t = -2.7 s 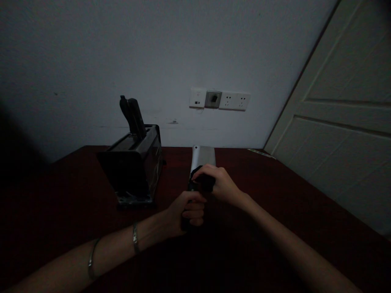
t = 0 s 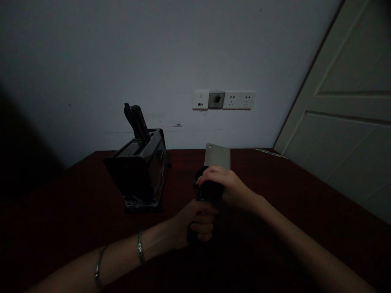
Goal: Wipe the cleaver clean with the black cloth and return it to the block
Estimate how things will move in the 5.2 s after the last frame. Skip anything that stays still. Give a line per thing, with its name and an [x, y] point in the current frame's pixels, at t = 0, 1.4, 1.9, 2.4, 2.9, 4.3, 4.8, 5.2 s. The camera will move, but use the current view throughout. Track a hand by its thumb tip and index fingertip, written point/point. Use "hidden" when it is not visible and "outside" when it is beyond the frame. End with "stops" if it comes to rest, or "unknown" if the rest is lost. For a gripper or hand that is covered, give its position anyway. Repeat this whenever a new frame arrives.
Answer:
broad steel cleaver with black handle: [216, 163] [206, 160] [205, 167] [204, 164] [199, 166] [195, 168] [182, 167] [188, 169]
black cloth: [210, 188] [226, 165] [228, 166] [229, 166] [222, 173] [209, 190] [192, 186] [201, 181]
left hand: [216, 212]/[199, 214] [209, 189]/[210, 198] [215, 196]/[208, 198] [213, 195]/[206, 196] [209, 193]/[205, 198] [209, 195]/[206, 202] [198, 191]/[195, 198] [202, 195]/[200, 202]
right hand: [208, 186]/[199, 185] [214, 164]/[212, 161] [220, 158]/[223, 163] [221, 157]/[224, 162] [214, 171]/[211, 166] [202, 189]/[199, 186] [189, 192]/[186, 185] [195, 189]/[194, 185]

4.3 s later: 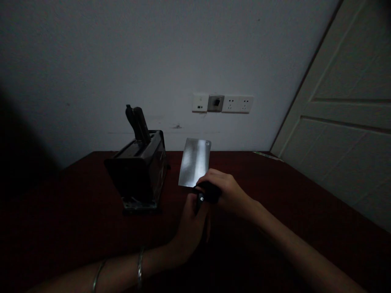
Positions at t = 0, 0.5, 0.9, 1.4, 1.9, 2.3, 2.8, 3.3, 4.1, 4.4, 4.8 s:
broad steel cleaver with black handle: [194, 170] [182, 168] [188, 171] [187, 166] [187, 168] [189, 169] [190, 167] [184, 167] [186, 164] [186, 165] [187, 171]
black cloth: [210, 191] [193, 187] [202, 183] [205, 183] [204, 183] [204, 185] [206, 185] [217, 172] [216, 223] stops
left hand: [208, 197]/[205, 204] [197, 192]/[195, 200] [201, 197]/[199, 203] [200, 195]/[197, 201] [200, 194]/[198, 201] [201, 195]/[199, 203] [202, 194]/[198, 201] [198, 189]/[194, 197] [199, 187]/[196, 194] [200, 186]/[196, 194] [203, 175]/[205, 185]
right hand: [201, 191]/[199, 188] [188, 193]/[186, 186] [195, 190]/[194, 187] [198, 187]/[195, 186] [197, 188]/[196, 187] [197, 188]/[194, 187] [200, 188]/[197, 187] [212, 175]/[208, 170] [218, 212]/[212, 186] [211, 241]/[200, 209] [205, 219]/[200, 190]

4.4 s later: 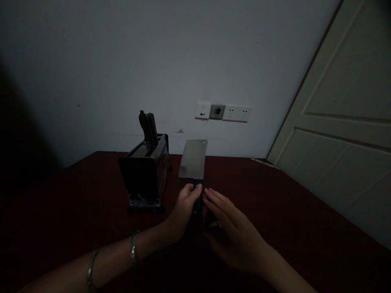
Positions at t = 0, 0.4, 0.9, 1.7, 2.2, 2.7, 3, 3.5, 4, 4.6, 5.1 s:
broad steel cleaver with black handle: [192, 166] [193, 172] [200, 171] [219, 151] [217, 148] [215, 145] [208, 143] [183, 108] [82, 30] [93, 96] [109, 105]
left hand: [205, 185]/[200, 193] [207, 176]/[208, 185] [210, 174]/[212, 181] [208, 122]/[207, 119] [228, 111]/[227, 113] [233, 105]/[234, 100] [231, 104]/[230, 100] [203, 28]/[197, 36] outside [89, 28]/[81, 22] [109, 50]/[102, 45]
right hand: [213, 233]/[205, 204] [208, 214]/[205, 187] [215, 201]/[205, 182] [223, 122]/[224, 120] unknown

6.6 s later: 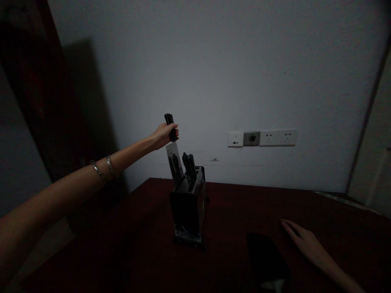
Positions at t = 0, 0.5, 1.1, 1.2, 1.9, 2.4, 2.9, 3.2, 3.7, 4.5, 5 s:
broad steel cleaver with black handle: [174, 156] [175, 159] [175, 160] [175, 161] [177, 165] [177, 168] [178, 169] [179, 171] stops
left hand: [178, 127]/[176, 126] [180, 129]/[177, 130] [181, 128]/[180, 132] [181, 128]/[181, 132] [181, 138]/[184, 140] [183, 143]/[184, 144] [184, 146]/[185, 147] [185, 149]/[186, 150] [186, 155]/[187, 154] [187, 161]/[187, 162] [187, 163]/[188, 164]

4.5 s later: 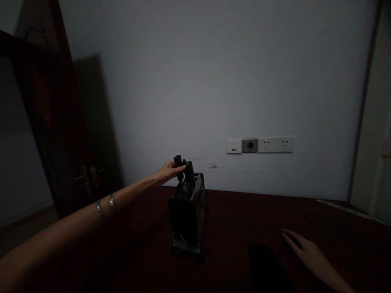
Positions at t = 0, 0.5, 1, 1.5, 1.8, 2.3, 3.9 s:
left hand: [186, 168]/[187, 169] [187, 170]/[187, 171] [187, 173]/[188, 173] [187, 175]/[188, 176] stops

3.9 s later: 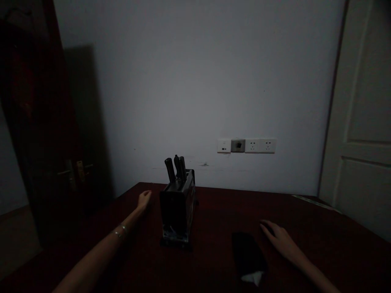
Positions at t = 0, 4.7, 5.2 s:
narrower kitchen knife with black handle: [183, 169] [177, 145] [191, 129]
right hand: [262, 226]/[259, 222] [171, 120]/[175, 118] [186, 104]/[191, 100]

